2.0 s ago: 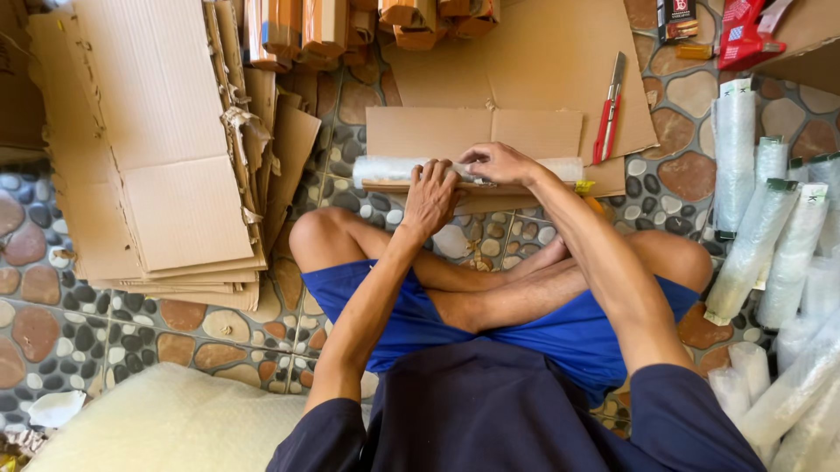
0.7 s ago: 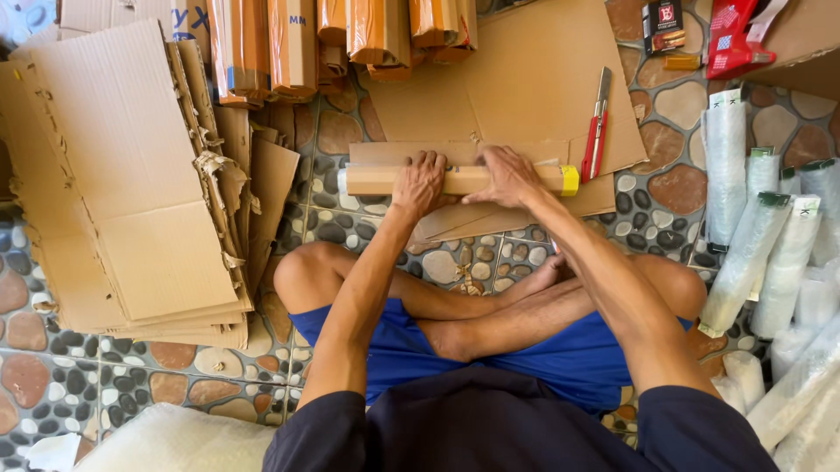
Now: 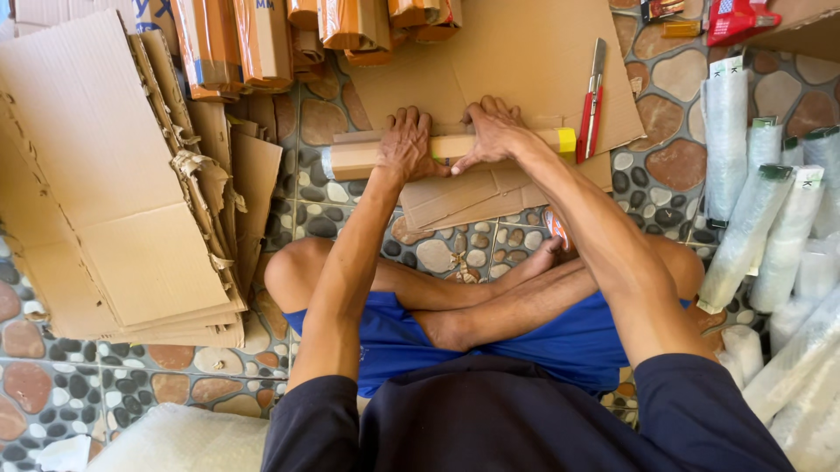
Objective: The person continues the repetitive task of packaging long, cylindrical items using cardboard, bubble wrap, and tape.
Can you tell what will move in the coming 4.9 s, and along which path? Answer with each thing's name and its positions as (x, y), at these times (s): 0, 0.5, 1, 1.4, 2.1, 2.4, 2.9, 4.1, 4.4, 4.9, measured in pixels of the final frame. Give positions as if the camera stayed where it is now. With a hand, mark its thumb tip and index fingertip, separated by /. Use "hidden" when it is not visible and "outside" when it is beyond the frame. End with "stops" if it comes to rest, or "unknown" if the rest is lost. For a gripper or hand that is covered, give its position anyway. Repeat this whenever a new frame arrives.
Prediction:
cardboard wrapper with yellow label: (449, 151) (449, 155) (455, 152) (451, 153) (459, 168) (460, 168) (458, 170) (457, 181) stops
orange packing tape roll: (558, 228) (558, 228) (558, 228) (558, 228) (578, 228) (587, 232) (584, 225) (471, 232) stops
left hand: (443, 155)/(428, 134) (457, 187)/(430, 137) (459, 181)/(427, 144) (459, 182)/(443, 135) (468, 198)/(448, 159) (471, 198)/(448, 158) (469, 198)/(446, 159) (446, 188)/(447, 163) stops
right hand: (449, 183)/(464, 126) (449, 193)/(461, 132) (464, 185)/(470, 129) (487, 181)/(499, 135) (570, 237)/(563, 198) (568, 238)/(571, 211) (576, 240)/(591, 186) (479, 227)/(476, 193) (477, 227)/(474, 187) (488, 216)/(468, 196)

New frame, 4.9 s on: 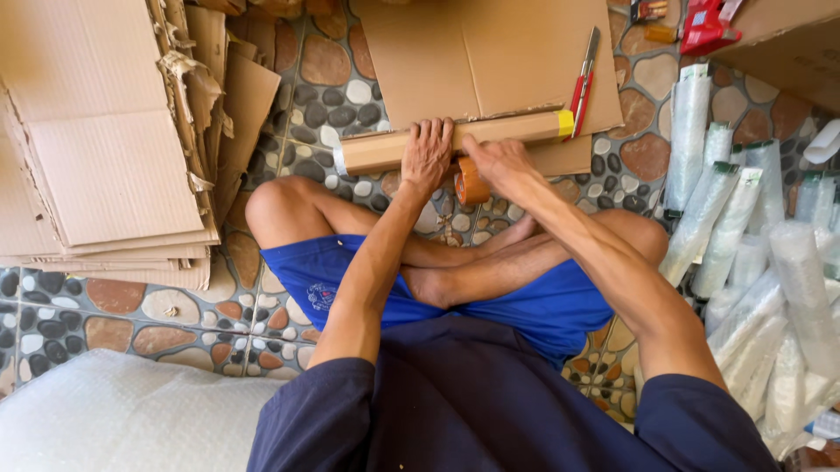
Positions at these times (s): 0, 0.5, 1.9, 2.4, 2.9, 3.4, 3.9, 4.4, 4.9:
cardboard wrapper with yellow label: (455, 142) (453, 139) (455, 138) (516, 137) (491, 140) (412, 151) (416, 149) (468, 111) (380, 114)
orange packing tape roll: (471, 181) (468, 178) (477, 149) (533, 175) (481, 193) (475, 196) (542, 164) (607, 166) (511, 181)
left hand: (448, 146)/(451, 121) (440, 149)/(447, 122) (471, 169)/(444, 119) (512, 192)/(498, 179) (488, 178)/(466, 140) (439, 157)/(426, 138) (465, 151)/(461, 119) (564, 160)/(571, 64) (225, 46)/outside
right hand: (483, 178)/(467, 156) (478, 191)/(473, 186) (470, 158)/(470, 176) (513, 177)/(522, 186) (476, 171)/(475, 198) (464, 218)/(474, 210) (511, 173)/(526, 174) (591, 175)/(577, 155) (487, 191)/(509, 192)

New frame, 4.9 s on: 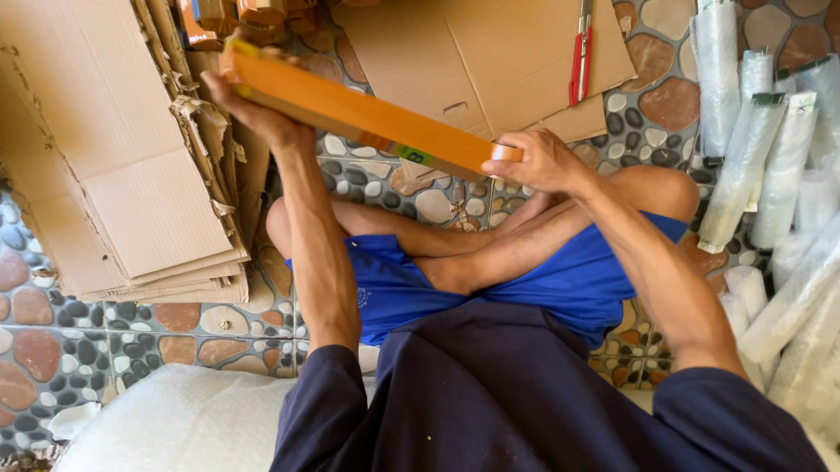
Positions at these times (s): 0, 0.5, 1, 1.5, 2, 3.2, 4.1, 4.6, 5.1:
cardboard wrapper with yellow label: (361, 118) (350, 129) (429, 97) (412, 94) (342, 123) (364, 187) (314, 172) (330, 90) outside
orange packing tape roll: (507, 160) (485, 167) (609, 145) (455, 109) (495, 157) (561, 178) stops
red utility knife: (581, 52) (581, 52) (581, 52) (581, 52) (581, 52) (598, 41) (504, 138) (471, 159) (441, 131)
left hand: (204, 85)/(242, 33) (344, 105)/(254, 107) (546, 144)/(543, 74) (421, 53)/outside (184, 87)/(179, 61) (472, 216)/(508, 167) (417, 162)/(435, 125) outside (310, 91)/(318, 79)
right hand: (483, 175)/(508, 172) (457, 173)/(490, 184) (589, 140)/(627, 156) (437, 61)/(465, 87) (468, 168)/(502, 171) (551, 82)/(584, 56) (513, 163)/(502, 139) (444, 240)/(454, 188) (281, 34)/outside

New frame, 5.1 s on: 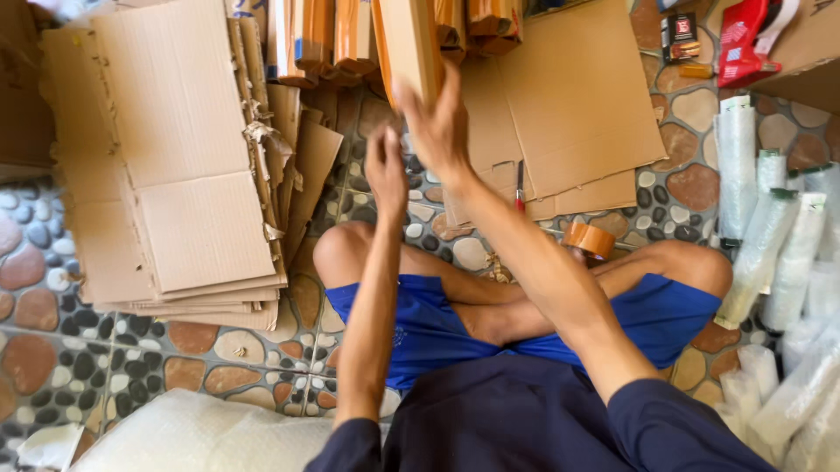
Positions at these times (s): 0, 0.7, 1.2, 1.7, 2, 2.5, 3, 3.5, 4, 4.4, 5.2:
cardboard wrapper with yellow label: (407, 39) (388, 43) stops
red utility knife: (520, 191) (523, 213) (611, 152) (668, 161) stops
cardboard sheet with blue Sweety print: (545, 105) (545, 105) (561, 127) (548, 143) (521, 156) (503, 164) (492, 156) (514, 176) (511, 185) (511, 202) (511, 213)
left hand: (390, 137)/(393, 127) (488, 202)/(437, 183) (461, 177)/(444, 182) (397, 182)/(381, 160) (455, 260)/(440, 196) (453, 249)/(466, 191) (439, 217)/(437, 215) (474, 230)/(475, 204) (499, 154)/(477, 166) (510, 158)/(484, 163) (441, 169)/(410, 180)
right hand: (398, 89)/(436, 59) (516, 234)/(526, 210) (604, 167)/(620, 154) (545, 251)/(551, 199) (525, 230)/(511, 220) (510, 221)/(528, 204) (527, 237)/(529, 225) (551, 231)/(550, 194) (553, 155)/(569, 176) (563, 169)/(574, 167) (577, 177)/(581, 190)

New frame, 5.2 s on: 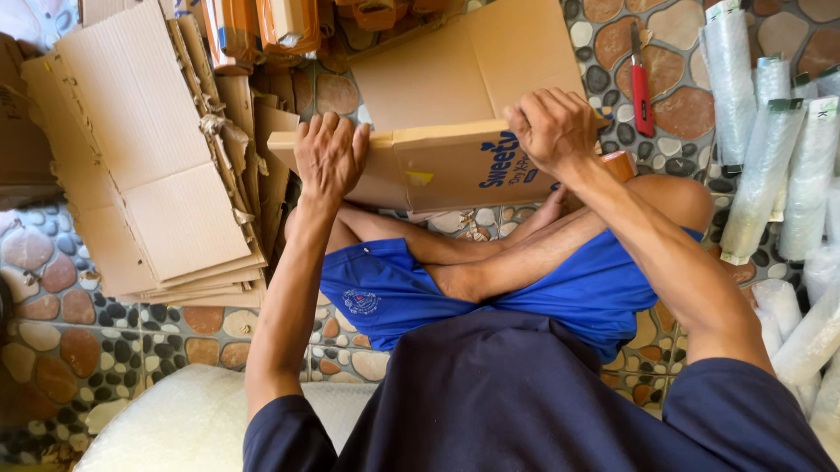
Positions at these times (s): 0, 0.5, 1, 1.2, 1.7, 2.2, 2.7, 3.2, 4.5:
cardboard sheet with blue Sweety print: (436, 164) (436, 166) (441, 184) (441, 193) (441, 164) (460, 113) (442, 160) (454, 109) (456, 105)
bubble-wrapped tube with green end: (761, 181) (761, 181) (761, 181) (761, 181) (761, 181) (761, 181) (761, 181) (761, 181) (749, 88)
left hand: (370, 132)/(348, 148) (419, 190)/(387, 154) (429, 211)/(385, 183) (433, 212)/(390, 198) (425, 160)/(390, 160) (433, 177)/(403, 111) (431, 232)/(421, 158) (444, 199)/(436, 160) (457, 198)/(441, 178)
right hand: (512, 117)/(527, 131) (458, 141)/(492, 163) (468, 217)/(475, 179) (467, 232)/(476, 213) (444, 178)/(487, 160) (520, 137)/(523, 137) (506, 225)/(484, 145) (489, 192)/(481, 166) (708, 149)/(765, 116)

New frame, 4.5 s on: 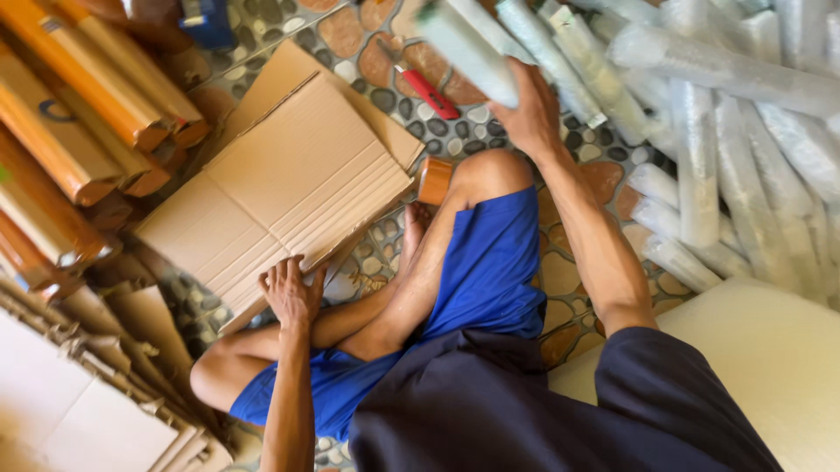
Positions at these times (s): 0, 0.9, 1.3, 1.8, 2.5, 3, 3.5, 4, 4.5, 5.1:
orange packing tape roll: (434, 181) (434, 181) (434, 181) (434, 181) (434, 181) (434, 181) (434, 181) (434, 181) (366, 208) (318, 253)
cardboard sheet with blue Sweety print: (273, 197) (269, 211) (277, 208) (278, 211) (265, 204) (268, 191) (273, 201) (293, 220) (294, 231) (294, 231)
left hand: (328, 269)/(304, 261) (301, 246)/(278, 239) (292, 247)/(290, 246) (325, 257)/(286, 232) (270, 224)/(261, 216) (292, 198)/(239, 172) (291, 199)/(259, 201) (315, 237)/(271, 218) (338, 246)/(277, 228) (307, 245)/(273, 226)
right hand: (491, 110)/(508, 62) (282, 256)/(291, 232) (330, 251)/(308, 218) (309, 255)/(302, 215) (262, 206)/(270, 176) (244, 192)/(274, 163) (282, 223)/(280, 180) (416, 184)/(396, 165) (350, 198)/(363, 197) (336, 240)/(307, 223)

